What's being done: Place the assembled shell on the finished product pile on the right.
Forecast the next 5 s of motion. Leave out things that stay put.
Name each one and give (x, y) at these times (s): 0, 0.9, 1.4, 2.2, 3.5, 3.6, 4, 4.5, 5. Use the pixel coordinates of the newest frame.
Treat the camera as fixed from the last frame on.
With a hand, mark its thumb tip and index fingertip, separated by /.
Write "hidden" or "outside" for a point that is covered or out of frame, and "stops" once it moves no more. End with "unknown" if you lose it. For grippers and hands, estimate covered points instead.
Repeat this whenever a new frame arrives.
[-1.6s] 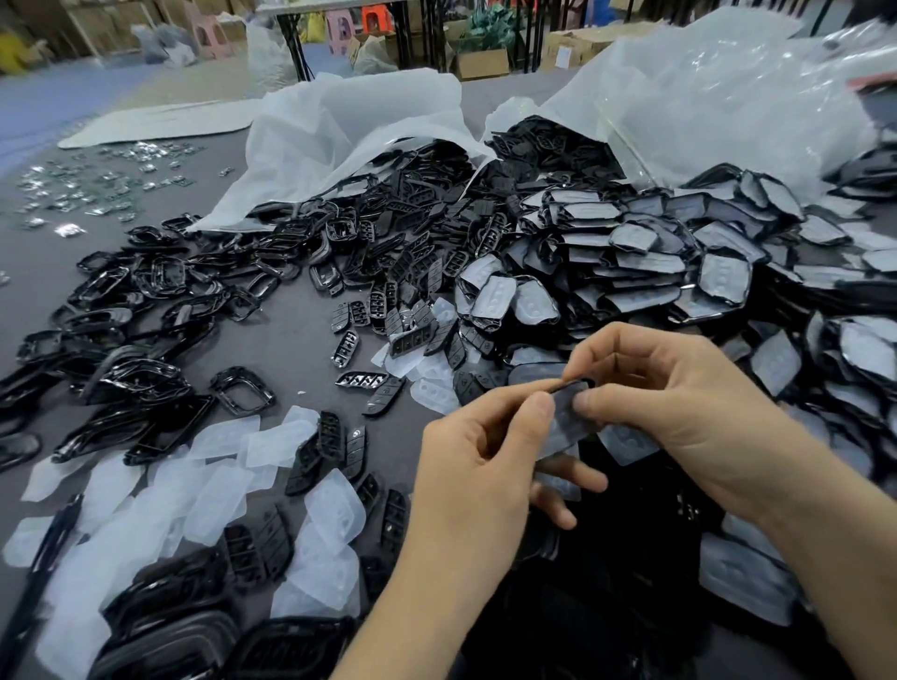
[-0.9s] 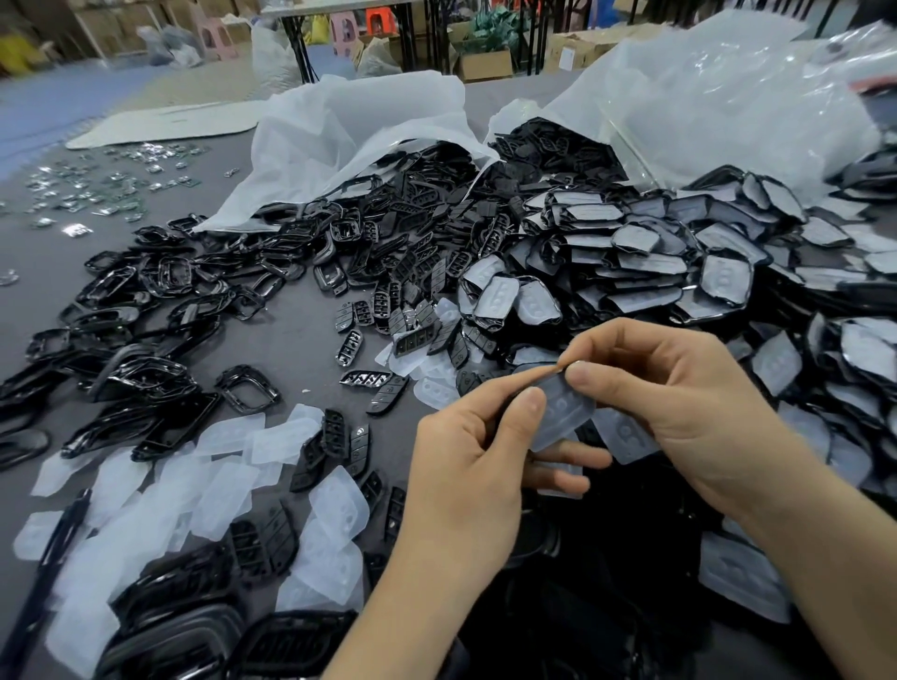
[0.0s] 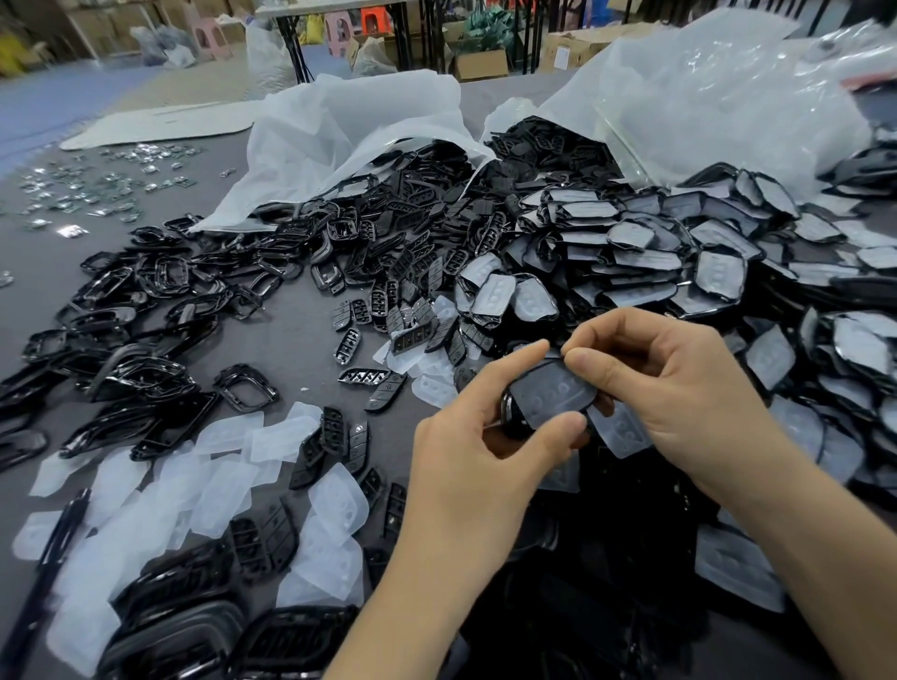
black plastic key shell: (547, 393) (567, 382) (574, 385) (550, 375) (534, 357) (527, 356) (528, 354) (526, 357) (542, 360)
translucent protective film: (551, 393) (570, 382) (575, 385) hidden hidden hidden hidden hidden hidden
left hand: (591, 416)/(569, 343) (560, 398)/(593, 349) (574, 394)/(592, 348) (547, 373)/(556, 351) (502, 367)/(541, 348) (496, 365)/(536, 343) (500, 363)/(541, 341) (506, 368)/(531, 339) (537, 377)/(554, 351)
right hand: (564, 356)/(560, 360) (581, 336)/(514, 365) (586, 318)/(536, 398) (596, 340)/(555, 353) (611, 346)/(570, 359) (599, 360)/(565, 359) (598, 351)/(575, 350) (582, 364)/(562, 352) (573, 359)/(577, 354)

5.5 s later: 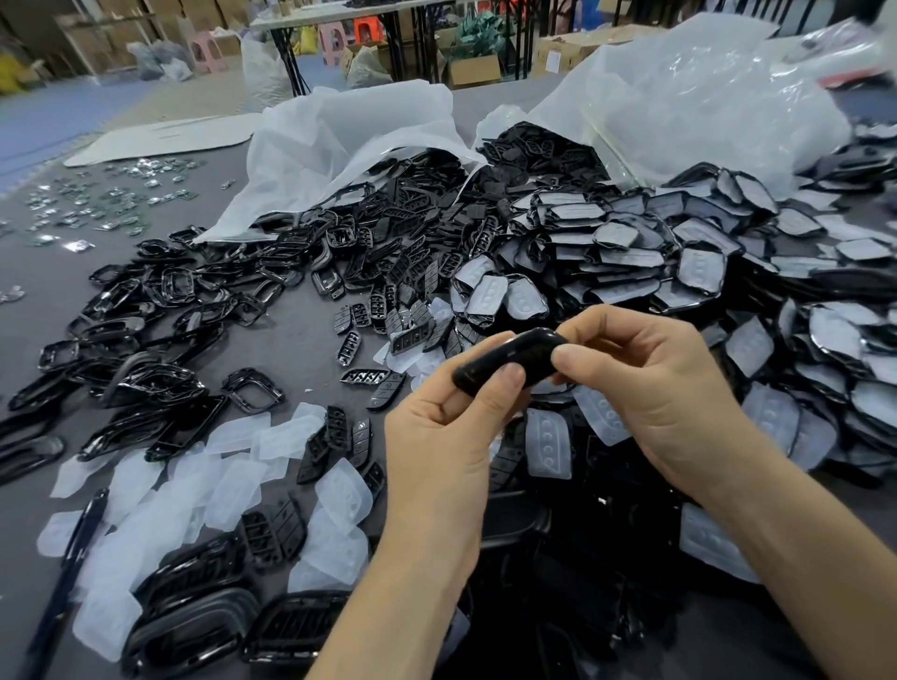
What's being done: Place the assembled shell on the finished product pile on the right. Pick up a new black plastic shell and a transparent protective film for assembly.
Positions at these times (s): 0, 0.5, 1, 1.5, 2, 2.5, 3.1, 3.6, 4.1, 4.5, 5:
black plastic key shell: (510, 362) (535, 362) (559, 360) (548, 385) (544, 397) (537, 397) (721, 313) hidden hidden hidden hidden
translucent protective film: hidden hidden (566, 350) (549, 385) (547, 398) (540, 398) (719, 317) hidden hidden hidden hidden
black plastic key shell frame: (252, 390) (252, 390) (252, 390) (252, 390) (252, 390) (252, 390) (252, 390) (252, 390) (252, 390) (280, 387) (312, 384)
black button insert: hidden hidden hidden hidden hidden hidden hidden hidden (528, 361) (538, 358) (557, 367)
left hand: (525, 379)/(523, 341) (520, 369)/(550, 343) (530, 398)/(554, 353) (551, 384)/(539, 329) (540, 393)/(563, 365) (535, 392)/(556, 369) (481, 398)/(495, 353) (492, 414)/(493, 368) (397, 363)/(407, 332) (247, 383)/(260, 373) (258, 376)/(289, 353)
right hand: (547, 360)/(547, 357) (570, 360)/(567, 359) (586, 334)/(543, 324) (554, 368)/(550, 367) (546, 370)/(551, 377) (539, 364)/(541, 376) (746, 269)/(746, 276) (622, 302)/(614, 299) (530, 372)/(512, 327) (521, 368)/(532, 355) (538, 371)/(519, 367)

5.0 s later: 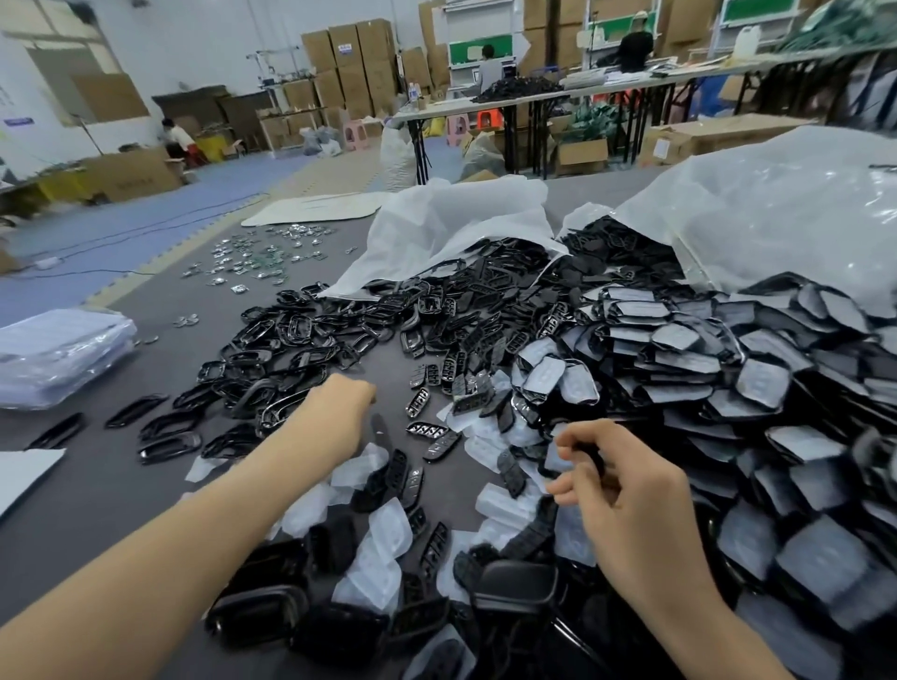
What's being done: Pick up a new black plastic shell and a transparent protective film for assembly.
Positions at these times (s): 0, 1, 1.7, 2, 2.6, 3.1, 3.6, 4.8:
black plastic key shell frame: (378, 428) (551, 443) (536, 446) (538, 449) (536, 444) (540, 458) (541, 460) (533, 450)
black button insert: (589, 454) hidden (598, 433) (591, 431) (603, 439) (561, 463) (549, 461) (545, 450)
left hand: (339, 413)/(367, 398) (534, 451)/(543, 446) (510, 442)/(522, 439) (506, 441)/(518, 434) (506, 443)/(519, 433) (514, 447)/(529, 432) (518, 446)/(531, 434) (518, 450)/(535, 451)
right hand: (573, 454)/(549, 448) (548, 455)/(538, 445) (605, 432)/(587, 416) (595, 436)/(586, 408) (601, 437)/(612, 416) (574, 464)/(557, 459) (555, 471)/(563, 445) (578, 464)/(570, 443)

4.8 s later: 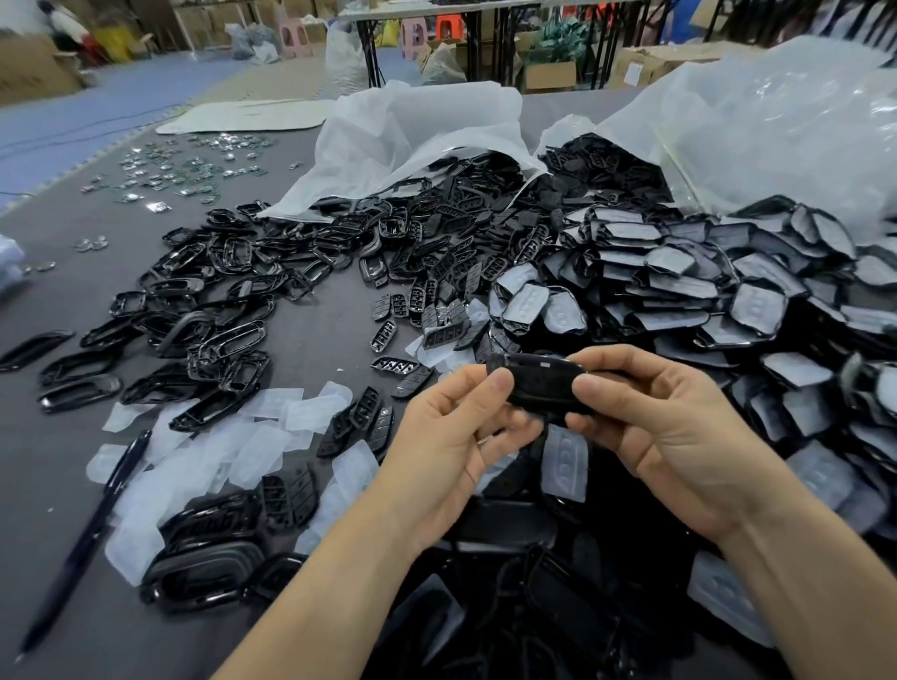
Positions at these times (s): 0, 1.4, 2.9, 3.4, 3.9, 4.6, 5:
black plastic key shell frame: (540, 384) (377, 350) (485, 388) (501, 384) (515, 391) stops
black button insert: (541, 384) (377, 350) (488, 383) hidden hidden hidden hidden
translucent protective film: hidden hidden (583, 373) (524, 418) (532, 407) stops
left hand: (510, 385)/(529, 386) (392, 345)/(405, 319) (498, 389)/(507, 359) (533, 381)/(534, 347) (533, 395)/(548, 351) (530, 396)/(548, 342) (511, 408)/(546, 339)
right hand: (580, 398)/(571, 376) (443, 380)/(447, 367) (591, 364)/(571, 339) (519, 395)/(534, 393) (538, 381)/(548, 376) (534, 388)/(550, 374) (532, 385)/(542, 379)

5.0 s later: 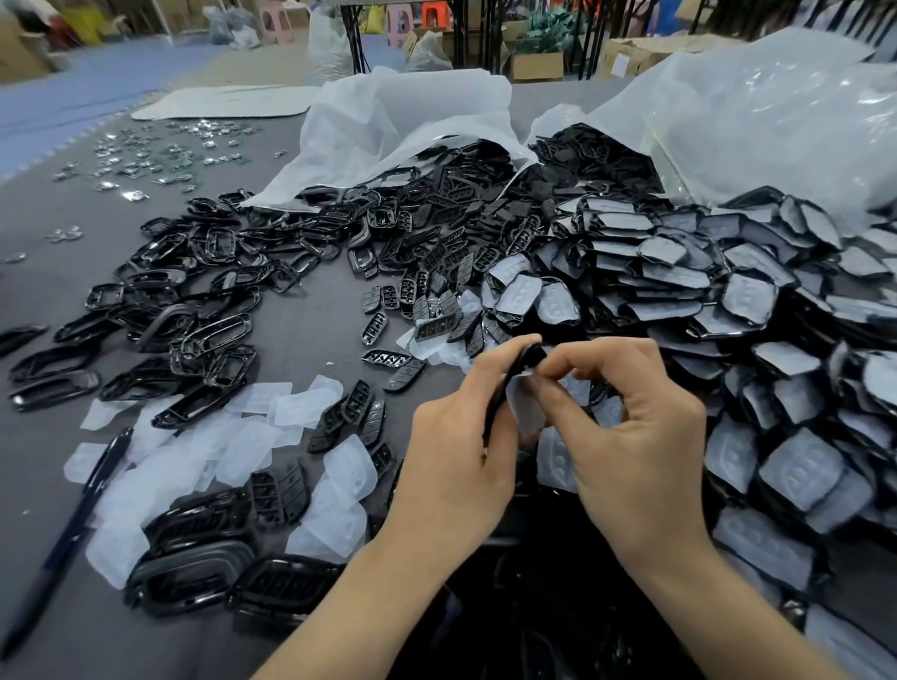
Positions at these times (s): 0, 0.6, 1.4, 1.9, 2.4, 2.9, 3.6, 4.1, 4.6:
black plastic key shell frame: (507, 388) (513, 390) (541, 407) (541, 414) (541, 410) (538, 410) (545, 399) (543, 400) (553, 387)
translucent protective film: (524, 402) (527, 401) (545, 404) (543, 415) (542, 413) (540, 414) (546, 400) (544, 400) (555, 386)
left hand: (506, 400)/(542, 329) (512, 391)/(547, 328) (549, 373)/(580, 356) (526, 395)/(570, 372) (522, 393)/(561, 381) (514, 398)/(557, 391) (530, 389)/(566, 361) (512, 383)/(550, 371) (532, 409)/(555, 375)
right hand: (528, 377)/(539, 370) (527, 372)/(542, 366) (548, 389)/(545, 365) (540, 384)/(544, 377) (545, 379)/(547, 374) (542, 376)/(534, 379) (553, 358)/(548, 365) (574, 345)/(543, 380) (564, 382)/(557, 366)

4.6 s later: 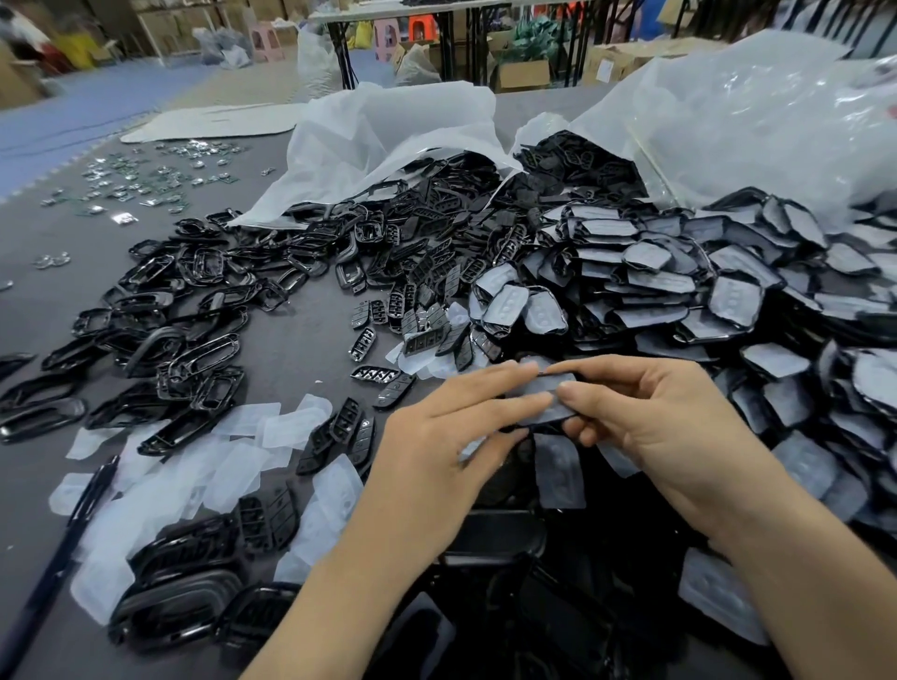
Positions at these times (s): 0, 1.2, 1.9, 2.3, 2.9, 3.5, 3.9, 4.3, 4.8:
black plastic key shell frame: (541, 400) (538, 390) (531, 380) (539, 387) (546, 390) (552, 380) (551, 385) (539, 406) (526, 394)
translucent protective film: (542, 398) hidden (534, 368) (540, 382) (549, 389) (555, 379) (554, 383) (542, 404) (528, 394)
left hand: (520, 423)/(542, 387) (510, 388)/(538, 357) (513, 400)/(533, 365) (521, 417)/(543, 382) (529, 412)/(537, 337) (536, 410)/(526, 330) (546, 415)/(545, 361) (540, 410)/(552, 386) (526, 403)/(543, 383)
right hand: (552, 394)/(544, 378) (604, 379)/(566, 370) (580, 361)/(549, 341) (555, 379)/(547, 357) (587, 341)/(549, 356) (580, 346)/(568, 342) (578, 350)/(563, 346) (560, 359)/(548, 357) (542, 395)/(525, 375)

